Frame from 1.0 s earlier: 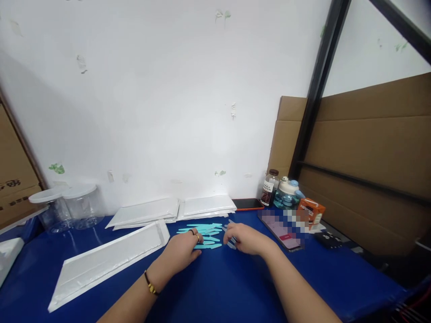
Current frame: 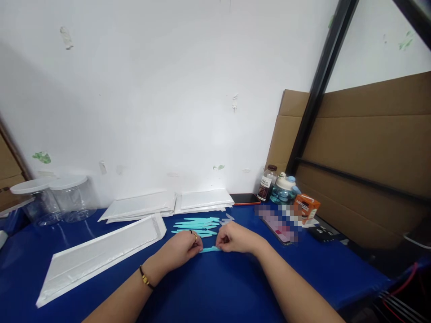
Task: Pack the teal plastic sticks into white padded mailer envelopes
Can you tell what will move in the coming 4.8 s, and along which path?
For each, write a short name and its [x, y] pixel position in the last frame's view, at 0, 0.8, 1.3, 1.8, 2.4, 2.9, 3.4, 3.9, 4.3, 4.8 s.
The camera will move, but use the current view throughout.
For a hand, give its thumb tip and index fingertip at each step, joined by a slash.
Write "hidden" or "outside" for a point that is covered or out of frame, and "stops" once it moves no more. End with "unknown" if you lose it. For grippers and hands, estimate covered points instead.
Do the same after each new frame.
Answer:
teal plastic stick: [207, 249] [202, 257] stops
teal plastic stick: hidden [205, 237] [205, 250] [199, 251] stops
teal plastic stick: hidden hidden hidden [204, 234] [204, 237] [206, 243] [202, 244] stops
left hand: [200, 246]/[200, 252] [199, 237]/[194, 244] [204, 244]/[203, 250] [194, 233]/[194, 235] [192, 237]/[191, 239] [198, 242]/[196, 241] [194, 231]/[199, 225] [195, 232]/[200, 223] [193, 228]/[197, 218] [192, 226]/[192, 230]
right hand: [224, 245]/[220, 249] [229, 235]/[222, 236] [222, 241]/[214, 240] [235, 232]/[234, 233] [229, 235]/[226, 239] [226, 235]/[221, 239] [225, 228]/[222, 227] [231, 220]/[224, 221] [229, 225]/[225, 224] [227, 218]/[223, 220]

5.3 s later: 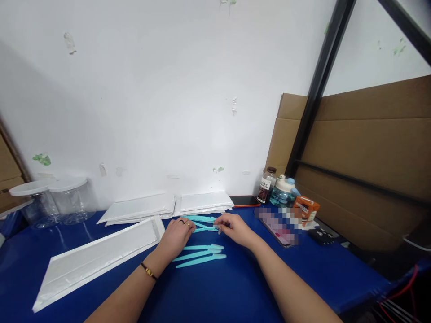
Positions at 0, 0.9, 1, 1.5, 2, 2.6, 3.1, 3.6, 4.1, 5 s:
teal plastic stick: [201, 230] [205, 241] stops
teal plastic stick: hidden [202, 226] [202, 226] [204, 233] [204, 233] [204, 235] [205, 236] [205, 236] [205, 239] [206, 240]
left hand: [194, 227]/[195, 232] [198, 236]/[199, 241] [197, 234]/[201, 232] [194, 231]/[193, 236] [192, 231]/[193, 237] [192, 232]/[193, 238] [193, 233]/[194, 239] [194, 234]/[196, 238] [194, 241]/[195, 241] [196, 230]/[199, 230]
right hand: [220, 226]/[215, 226] [223, 226]/[215, 227] [224, 229]/[217, 228] [224, 235]/[222, 234] [221, 231]/[218, 231] [220, 232]/[217, 233] [220, 235]/[215, 235] [218, 236]/[213, 235] [220, 242]/[219, 243] [236, 235]/[234, 234]

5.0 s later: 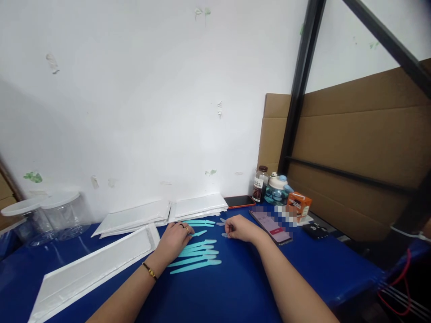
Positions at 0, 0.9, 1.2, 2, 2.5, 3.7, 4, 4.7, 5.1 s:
teal plastic stick: [197, 234] [202, 238] [196, 244] stops
teal plastic stick: hidden hidden [203, 225] [202, 238] [200, 241] stops
teal plastic stick: hidden hidden hidden hidden [204, 224] [200, 235] [200, 238] [201, 238] [201, 234]
left hand: [191, 235]/[194, 235] [197, 233]/[200, 234] [194, 233]/[197, 226] [193, 237]/[193, 239] [195, 235]/[198, 226] [191, 234]/[193, 233] [190, 238]/[191, 239] [190, 237]/[191, 240] [195, 231]/[197, 222]
right hand: [230, 237]/[228, 236] [218, 229]/[215, 230] [234, 224]/[230, 223] [215, 236]/[212, 239] [225, 225]/[221, 224] [219, 236]/[219, 237] [225, 236]/[221, 235] [215, 237]/[214, 235] [227, 217]/[224, 217]

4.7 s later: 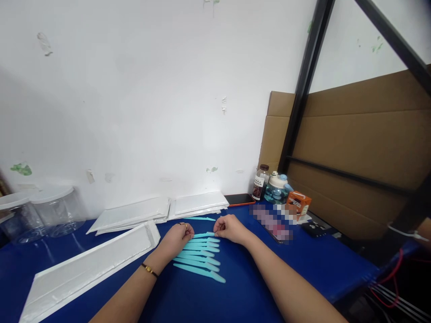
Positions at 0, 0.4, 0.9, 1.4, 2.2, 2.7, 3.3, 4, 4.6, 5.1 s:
teal plastic stick: [200, 218] [200, 218] [203, 224] [204, 226] [204, 227] [203, 228] [206, 231] hidden hidden hidden
bunch of capped teal sticks: hidden hidden hidden hidden hidden hidden [204, 252] [210, 222] [235, 215] [222, 231]
left hand: [191, 234]/[192, 237] [195, 228]/[197, 219] [197, 230]/[199, 225] [198, 233]/[200, 227] [195, 233]/[198, 229] [191, 230]/[194, 229] [197, 276]/[202, 228] [202, 238]/[201, 228] [195, 254]/[185, 209] [176, 249]/[188, 224]
right hand: [216, 235]/[215, 233] [228, 214]/[225, 214] [221, 226]/[219, 226] [221, 228]/[219, 227] [221, 228]/[218, 228] [220, 228]/[215, 228] [222, 219]/[218, 217] [223, 209]/[220, 202] [220, 214]/[217, 213] unknown

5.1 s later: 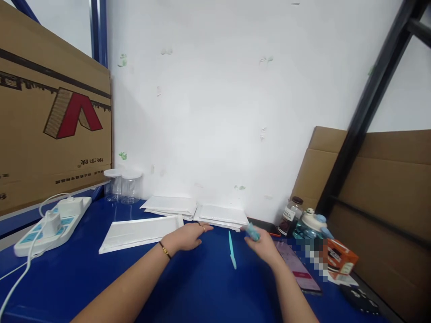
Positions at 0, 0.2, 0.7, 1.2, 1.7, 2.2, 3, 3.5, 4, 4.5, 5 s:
bunch of capped teal sticks: [239, 246] [233, 251] [232, 242] [260, 238] [255, 228] [238, 205] hidden hidden hidden hidden hidden
white padded mailer envelope: [141, 232] [139, 234] [149, 238] [195, 239] [212, 242] [206, 226] [216, 274] [189, 284] [183, 269] [166, 196] [169, 201]
left hand: [197, 243]/[211, 227] [179, 246]/[187, 213] [165, 247]/[173, 225] [210, 247]/[213, 226] [226, 248]/[229, 229] [224, 230]/[217, 208] [210, 300]/[239, 244] unknown

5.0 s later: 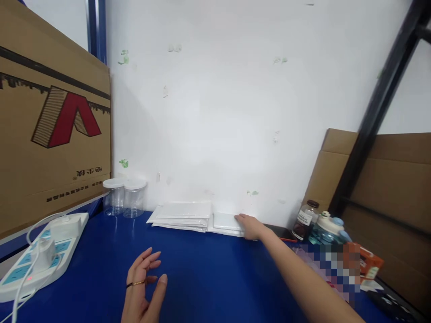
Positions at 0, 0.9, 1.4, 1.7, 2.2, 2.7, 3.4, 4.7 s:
white padded mailer envelope: [232, 222] [244, 253] [243, 226] [247, 220] [237, 220] [209, 221] [185, 241] [174, 247]
bunch of teal plastic sticks: hidden hidden hidden hidden [256, 243] [243, 251] [244, 255] [250, 253]
left hand: [164, 275]/[159, 255] [223, 263]/[234, 234] [246, 218]/[254, 216] [253, 217]/[258, 215] [219, 226]/[236, 210] [203, 217]/[215, 210] [168, 252]/[186, 226] [243, 300]/[240, 291]
right hand: [245, 233]/[234, 217] [263, 248]/[256, 231] [262, 236]/[253, 232] [257, 235]/[253, 235] [265, 232]/[265, 240] [261, 236]/[260, 244] [262, 245]/[260, 252] [282, 281]/[280, 272]

